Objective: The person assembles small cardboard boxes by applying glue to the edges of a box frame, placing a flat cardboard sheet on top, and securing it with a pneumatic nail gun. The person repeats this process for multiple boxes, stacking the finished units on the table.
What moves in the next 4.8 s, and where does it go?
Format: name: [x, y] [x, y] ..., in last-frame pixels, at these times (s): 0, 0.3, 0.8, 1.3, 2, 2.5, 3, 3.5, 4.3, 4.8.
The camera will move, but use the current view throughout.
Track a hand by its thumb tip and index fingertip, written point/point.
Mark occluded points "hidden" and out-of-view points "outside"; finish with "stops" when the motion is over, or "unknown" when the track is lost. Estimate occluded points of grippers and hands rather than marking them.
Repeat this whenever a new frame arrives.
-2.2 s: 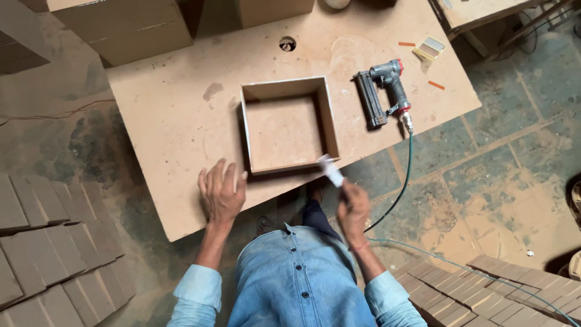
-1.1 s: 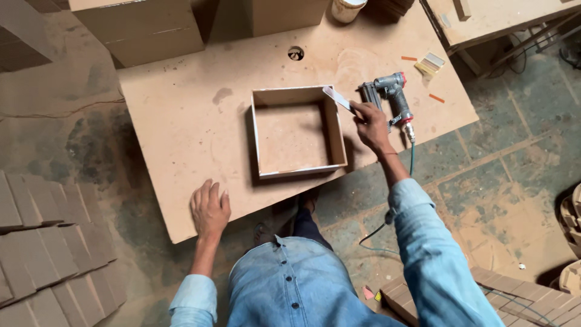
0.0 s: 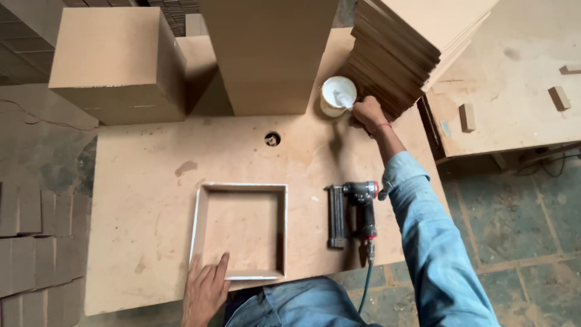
square cardboard box frame: [240, 232] [240, 232] [240, 232] [240, 232] [240, 232] [240, 232] [240, 232] [240, 232] [151, 247] [143, 249]
wooden glue brush with white tip: [356, 113] [339, 118] stops
grey and red pneumatic nail gun: [354, 213] [354, 213] [354, 213] [354, 213] [354, 213] [354, 213] [354, 213] [338, 207] [309, 289] [295, 293]
flat square cardboard sheet: [440, 7] [440, 7] [385, 80] [217, 243] [193, 247] [191, 243] [190, 237] [190, 232] [149, 244] [125, 253]
left hand: [228, 280]/[226, 249] [228, 281]/[220, 254] [232, 278]/[221, 256] [223, 293]/[186, 242] [208, 270]/[173, 244] [194, 274]/[170, 253] [189, 273]/[169, 255] [180, 275]/[162, 258] [179, 277]/[162, 258] [173, 281]/[156, 260]
right hand: [347, 102]/[347, 108] [377, 51]/[391, 29] [402, 122]/[399, 127] [300, 243]/[305, 224] [257, 232]/[267, 214] [271, 247]/[276, 232] [274, 261]/[271, 251] [339, 224]/[357, 213] [273, 326]/[285, 323] outside

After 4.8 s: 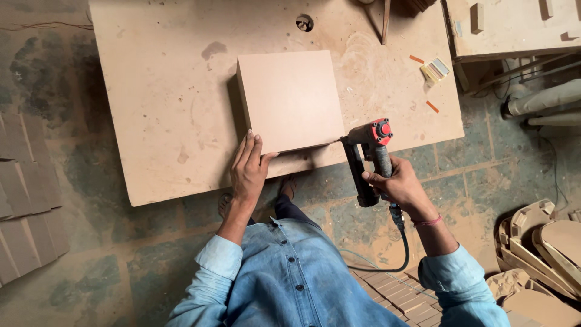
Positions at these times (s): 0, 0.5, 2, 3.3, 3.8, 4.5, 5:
square cardboard box frame: [288, 105] [286, 108] [273, 114] [283, 122] [282, 123] [278, 123] [285, 124]
grey and red pneumatic nail gun: [370, 157] [332, 165] [293, 180] [354, 185] [315, 186] [276, 187] [311, 197]
flat square cardboard sheet: [290, 102] [289, 103] [275, 109] [285, 119] [284, 119] [278, 120] [284, 121]
left hand: [274, 153]/[257, 136] [257, 155]/[255, 139] [235, 169]/[248, 145] [255, 165]/[246, 150] [250, 167]/[244, 153] [235, 169]/[242, 154] [255, 100]/[261, 79]
right hand: [364, 174]/[374, 174] [328, 186]/[331, 172] [288, 203]/[296, 196] [346, 203]/[350, 194] [309, 207]/[315, 198] [268, 209]/[274, 200] [301, 215]/[311, 216]

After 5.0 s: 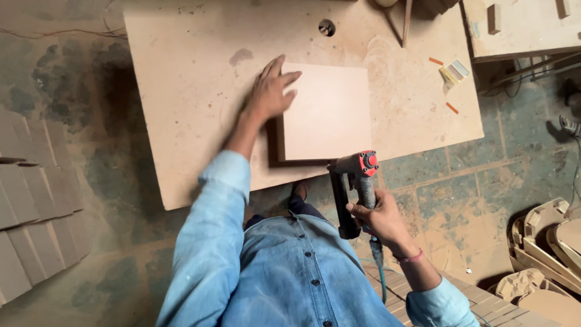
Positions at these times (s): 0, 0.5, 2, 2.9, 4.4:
square cardboard box frame: [324, 115] [315, 113] [306, 114] [320, 106] [315, 109]
grey and red pneumatic nail gun: [355, 187] [408, 158] [313, 180] [397, 154] [337, 169]
flat square cardboard sheet: [326, 112] [316, 111] [310, 110] [322, 102] [318, 104]
left hand: [297, 91]/[303, 69] [292, 164]/[286, 149] [263, 167]/[280, 153] [290, 154]/[286, 132] [275, 171]/[289, 147]
right hand: [348, 205]/[357, 206] [401, 174]/[402, 164] [310, 203]/[315, 195] [386, 170]/[390, 158] [340, 193]/[337, 174]

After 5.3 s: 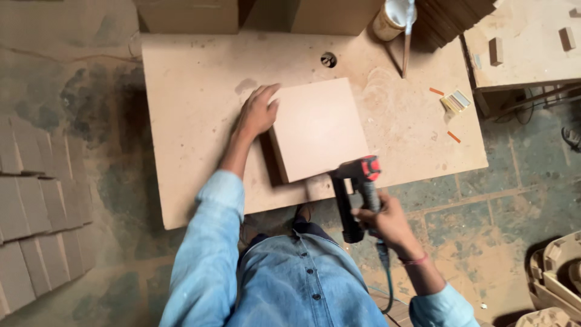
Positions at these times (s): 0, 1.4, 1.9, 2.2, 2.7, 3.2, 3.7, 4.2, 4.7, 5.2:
wooden glue brush with white tip: [408, 38] [408, 38] [412, 36] [420, 24] [413, 37] [387, 88] [373, 93] [381, 146] [358, 191] [339, 199]
grey and red pneumatic nail gun: [359, 193] [414, 119] stops
flat square cardboard sheet: [320, 129] [314, 127] [312, 136] [311, 135] [308, 134] [310, 132] [310, 132] [309, 134] [301, 135] [301, 135]
left hand: [279, 98]/[280, 80] [275, 156]/[267, 154] [276, 159]/[270, 158] [275, 158]/[270, 157] [273, 158]/[266, 155] [273, 153]/[267, 150] [273, 152]/[267, 151] [274, 155]/[268, 159] [245, 168]/[242, 163] [233, 151]/[233, 136]
right hand: [354, 211]/[361, 206] [367, 154]/[360, 135] [410, 45]/[411, 34] [420, 33]/[419, 14] [416, 42]/[408, 39] [387, 92]/[382, 87] [381, 103]/[370, 90] [393, 154]/[381, 142] [360, 204]/[362, 188] [334, 214]/[339, 196]

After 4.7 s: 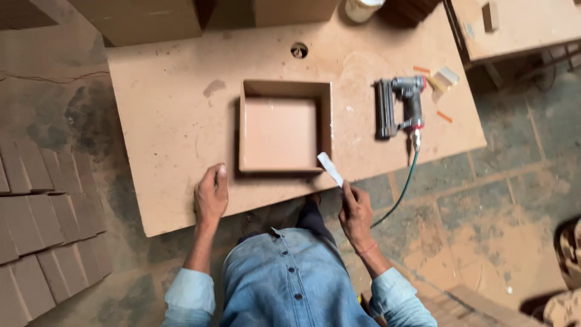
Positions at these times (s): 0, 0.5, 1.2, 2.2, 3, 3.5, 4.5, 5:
square cardboard box frame: [287, 126] [287, 126] [283, 124] [257, 132] [283, 121] stops
wooden glue brush with white tip: [342, 184] [321, 195] [287, 187] [324, 174] [288, 193] [409, 90] outside outside
flat square cardboard sheet: [282, 134] [282, 134] [277, 131] [255, 138] [272, 130] [272, 130] [272, 130] hidden
flat square cardboard sheet: hidden hidden hidden hidden hidden hidden outside [328, 98]
left hand: [223, 171]/[222, 166] [210, 155]/[210, 140] [236, 140]/[243, 126] [231, 176]/[232, 153] [211, 169]/[205, 158] [274, 182]/[264, 154] [310, 149]/[306, 135] [308, 170]/[267, 133]
right hand: [346, 197]/[346, 181] [319, 210]/[321, 191] [289, 196]/[292, 183] [328, 184]/[325, 168] [299, 218]/[290, 190] [407, 99]/[411, 84] outside [369, 106]/[369, 92]

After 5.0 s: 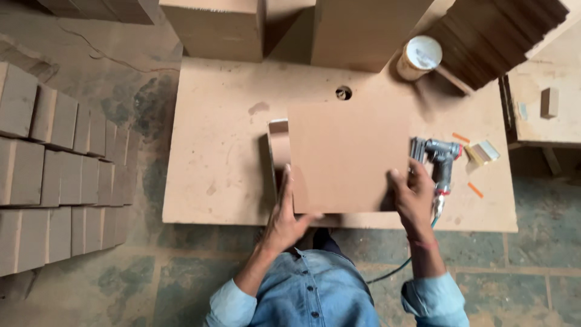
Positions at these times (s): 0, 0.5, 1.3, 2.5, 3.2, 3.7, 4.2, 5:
grey and red pneumatic nail gun: [434, 164] [434, 164] [434, 164] [428, 187] [387, 219] [349, 221] [334, 227] [321, 235]
flat square cardboard sheet: [350, 157] [311, 153] [312, 156] [310, 157] [308, 155] [306, 156] stops
left hand: [318, 214]/[288, 170] [299, 202]/[279, 165] [292, 205]/[274, 180] [287, 205]/[273, 185] [290, 206]/[276, 186] [276, 206]/[274, 196] [274, 204]/[276, 196] [270, 161]/[267, 139]
right hand: [393, 170]/[397, 157] [346, 154]/[345, 142] [358, 190]/[365, 174] [423, 192]/[422, 186] [382, 240]/[386, 228] [345, 245]/[351, 234] [329, 252]/[334, 237] [313, 255]/[321, 248]

